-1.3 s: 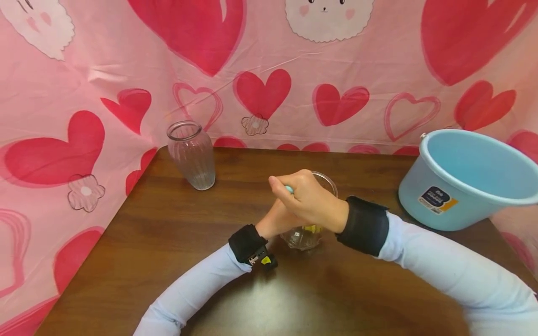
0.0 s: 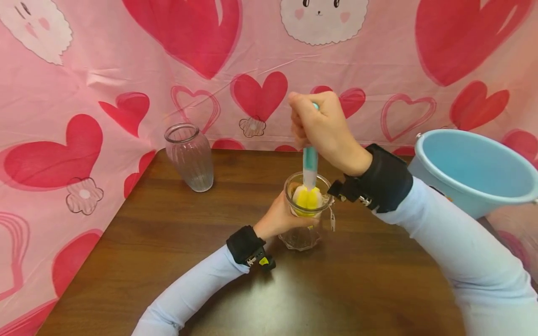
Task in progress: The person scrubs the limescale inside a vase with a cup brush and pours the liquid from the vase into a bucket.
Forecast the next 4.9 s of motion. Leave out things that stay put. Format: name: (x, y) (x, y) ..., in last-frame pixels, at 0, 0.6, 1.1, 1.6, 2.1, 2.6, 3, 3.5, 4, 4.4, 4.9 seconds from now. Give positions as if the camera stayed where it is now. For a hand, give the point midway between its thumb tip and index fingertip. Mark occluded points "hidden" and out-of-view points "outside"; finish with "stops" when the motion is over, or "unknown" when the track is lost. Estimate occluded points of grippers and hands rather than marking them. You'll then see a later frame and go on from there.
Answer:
cup brush with yellow sponge head and teal handle: (310, 174) (311, 179) (310, 192) (309, 194) (317, 181) (327, 169) (331, 175) (318, 194) (312, 201) (315, 202) (324, 189)
right hand: (300, 113) (300, 112) (300, 135) (300, 139) (322, 113) (357, 92) (373, 106) (354, 139) (343, 155) (355, 156) (380, 139)

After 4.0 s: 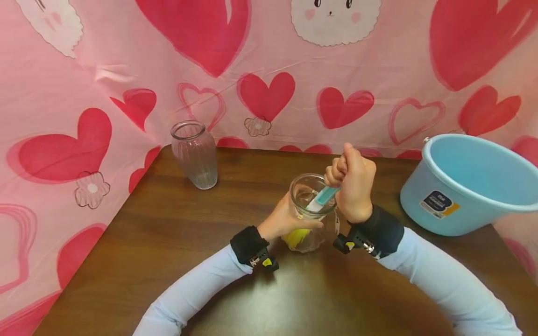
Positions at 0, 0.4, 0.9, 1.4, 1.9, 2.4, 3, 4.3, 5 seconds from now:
cup brush with yellow sponge head and teal handle: (317, 203) (320, 205) (330, 193) (331, 190) (322, 196) (315, 201) (315, 200) (307, 198) (308, 206)
right hand: (350, 159) (362, 160) (389, 144) (393, 158) (345, 188) (324, 192) (324, 190) (274, 156) (284, 175)

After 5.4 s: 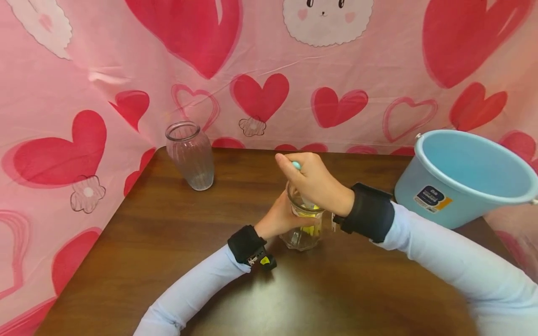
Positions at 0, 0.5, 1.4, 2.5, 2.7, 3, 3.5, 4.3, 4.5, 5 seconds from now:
cup brush with yellow sponge head and teal handle: (308, 203) (311, 187) (324, 168) (313, 197) (313, 197) (320, 191) (329, 180) (332, 183) (326, 187) (314, 196)
right hand: (289, 170) (299, 139) (339, 89) (326, 140) (329, 141) (345, 130) (370, 111) (388, 133) (375, 150) (324, 177)

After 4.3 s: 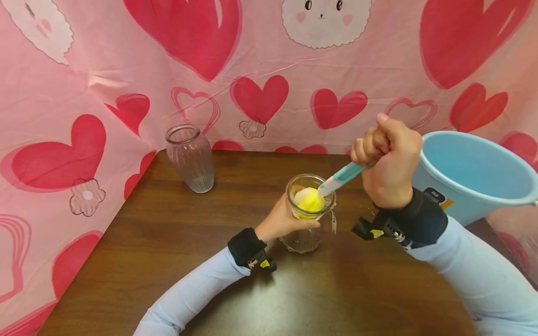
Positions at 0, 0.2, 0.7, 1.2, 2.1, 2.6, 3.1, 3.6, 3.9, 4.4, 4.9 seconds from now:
cup brush with yellow sponge head and teal handle: (331, 184) (326, 188) (314, 197) (307, 201) (329, 182) (350, 172) (397, 170) (439, 167) (422, 185) (405, 196) (417, 201)
right hand: (386, 134) (374, 151) (324, 178) (309, 180) (366, 138) (439, 110) unknown

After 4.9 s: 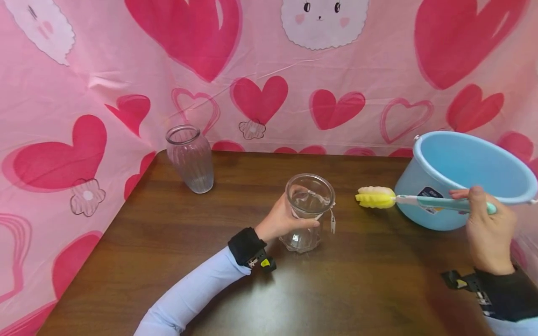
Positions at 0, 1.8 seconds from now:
cup brush with yellow sponge head and teal handle: (414, 200) (409, 241)
right hand: (466, 192) (444, 269)

